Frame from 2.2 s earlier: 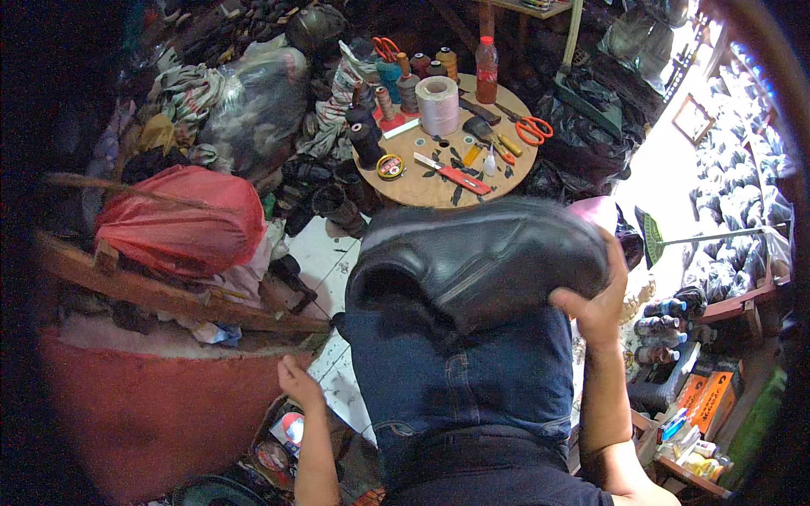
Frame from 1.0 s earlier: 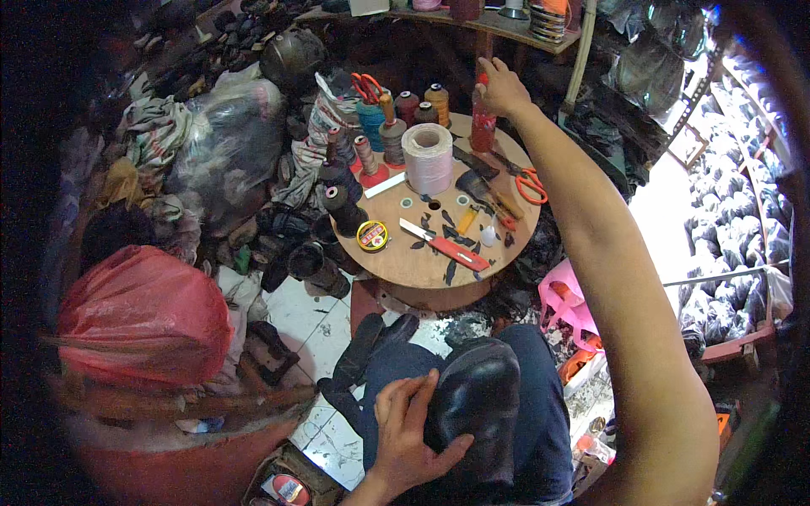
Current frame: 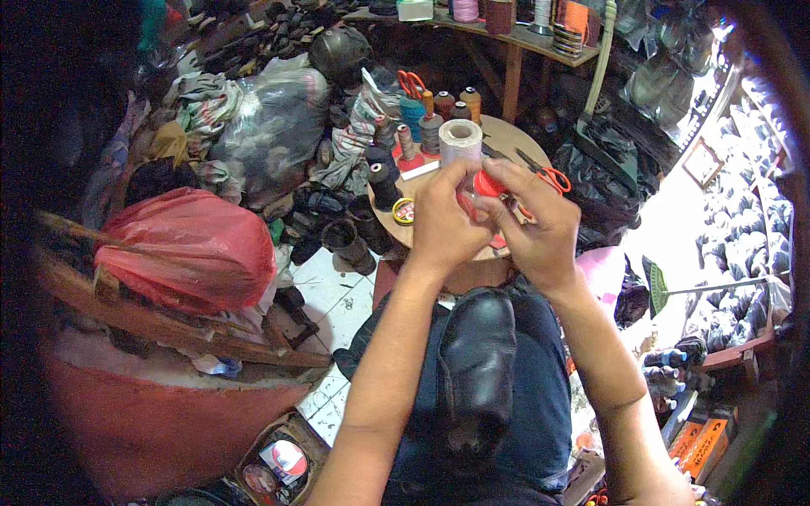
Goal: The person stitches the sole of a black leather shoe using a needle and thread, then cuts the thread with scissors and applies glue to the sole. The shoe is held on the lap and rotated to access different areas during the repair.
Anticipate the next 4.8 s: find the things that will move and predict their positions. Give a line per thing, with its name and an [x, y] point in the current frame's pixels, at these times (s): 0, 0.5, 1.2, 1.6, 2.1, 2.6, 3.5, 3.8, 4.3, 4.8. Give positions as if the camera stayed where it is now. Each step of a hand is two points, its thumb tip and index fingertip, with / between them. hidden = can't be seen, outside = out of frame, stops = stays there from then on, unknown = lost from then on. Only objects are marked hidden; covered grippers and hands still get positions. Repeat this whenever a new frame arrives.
clear plastic bottle with red cap: [485, 199] [438, 201] [410, 206] [415, 208] [425, 210] [431, 206] [445, 208] [452, 211] [405, 208] [407, 210]
awl with yellow wooden handle: [428, 105] [428, 105] [428, 105] [428, 105] [428, 105] [425, 99] [509, 171] [489, 173] [456, 163] [462, 195]
left hand: [498, 202]/[483, 162] [473, 207]/[443, 188] [450, 205]/[421, 193] [457, 212]/[429, 196] [457, 207]/[427, 193] [463, 205]/[435, 194] [473, 209]/[445, 192] [473, 215]/[451, 198] [428, 200]/[407, 197] [432, 198]/[407, 195]
right hand: [486, 202]/[487, 171] [443, 217]/[453, 154] [445, 241]/[431, 227] [446, 243]/[435, 222] [488, 99]/[491, 106] [419, 96]/[430, 90] [538, 159]/[537, 140] [482, 177]/[500, 146] [453, 169]/[460, 155] [472, 197]/[474, 185]

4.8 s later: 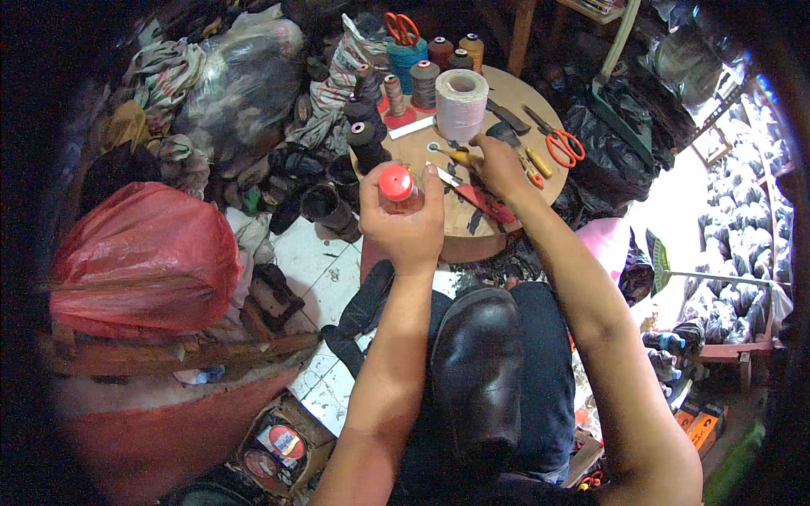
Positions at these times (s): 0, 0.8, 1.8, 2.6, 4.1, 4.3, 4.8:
black leather shoe: [477, 377] [477, 377] [431, 389] [349, 369] [466, 354] [471, 348] [477, 342]
clear plastic bottle with red cap: [399, 192] [572, 223] [605, 255] [436, 186] [437, 198] stops
left hand: [430, 170]/[397, 166] [628, 236]/[602, 175] [399, 347]/[410, 288] [300, 414]/[320, 381] [352, 325]/[395, 299] [352, 338]/[374, 311] [345, 346]/[372, 321]
right hand: [473, 160]/[475, 146] [586, 219]/[519, 244] [617, 230]/[581, 222] [454, 169]/[419, 178] [594, 443]/[560, 316] [614, 371]/[575, 301] [573, 367]/[567, 316]

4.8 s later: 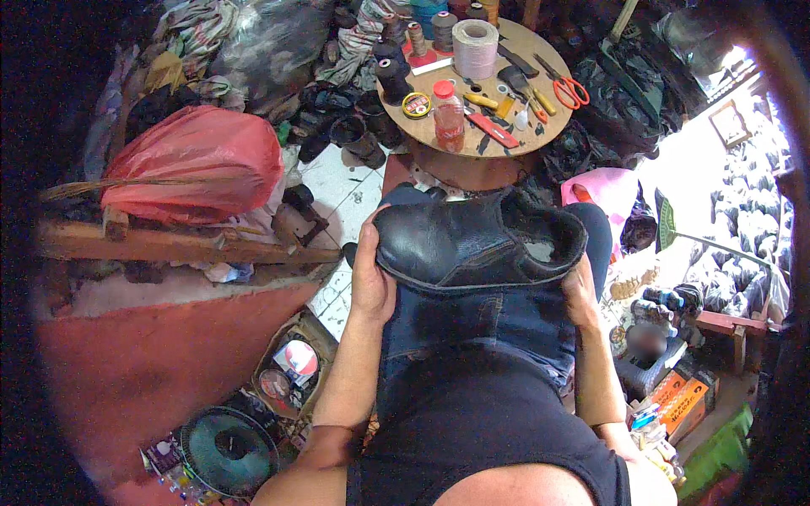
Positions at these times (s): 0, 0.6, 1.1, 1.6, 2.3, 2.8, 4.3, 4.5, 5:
black leather shoe: [478, 240] [480, 239] [483, 236] [482, 247] [483, 266] [473, 254] [575, 200] [611, 195] [607, 219]
left hand: [366, 225]/[390, 211] [366, 208]/[398, 200] [376, 210]/[403, 198] [419, 255]/[411, 207] [414, 303]/[401, 234] [395, 247]/[405, 235] [376, 246]/[372, 241] [398, 259]/[395, 253] [369, 271]/[378, 272]
right hand: [559, 262]/[558, 224] [546, 270]/[550, 231] [534, 290]/[561, 215] [552, 260]/[573, 207] [577, 265]/[579, 220] [559, 250]/[561, 228] [612, 265]/[620, 240] [641, 275]/[633, 253] [639, 291]/[649, 265]

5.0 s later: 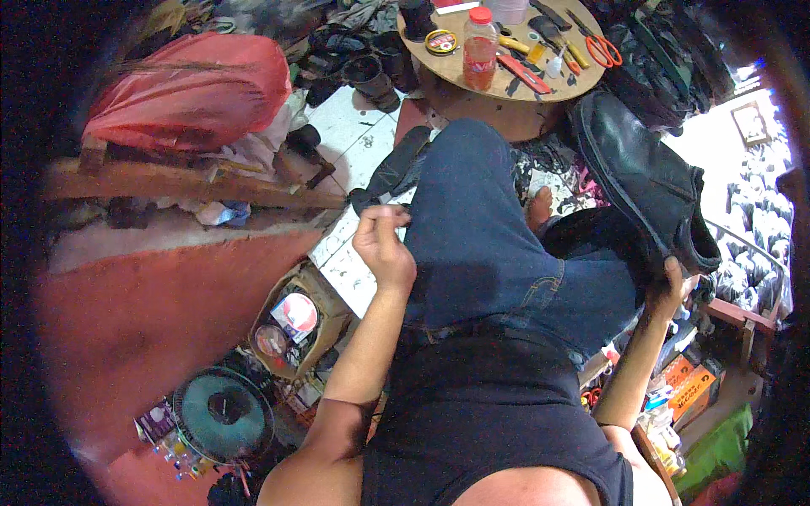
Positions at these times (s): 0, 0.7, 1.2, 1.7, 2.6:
black leather shoe: [640, 180] [633, 188] [605, 192] [512, 242] [526, 267]
black insole with zigzag stitching: [397, 161] [397, 161] [391, 154] [383, 91] [604, 263]
left hand: [382, 209]/[393, 211] [408, 204]/[377, 205] [371, 172]/[369, 175] [278, 130]/[297, 96] [508, 223]/[499, 209]
right hand: [671, 260]/[679, 235] [662, 257]/[680, 239] [633, 254]/[661, 228] [569, 286]/[580, 219] [641, 328]/[650, 235]

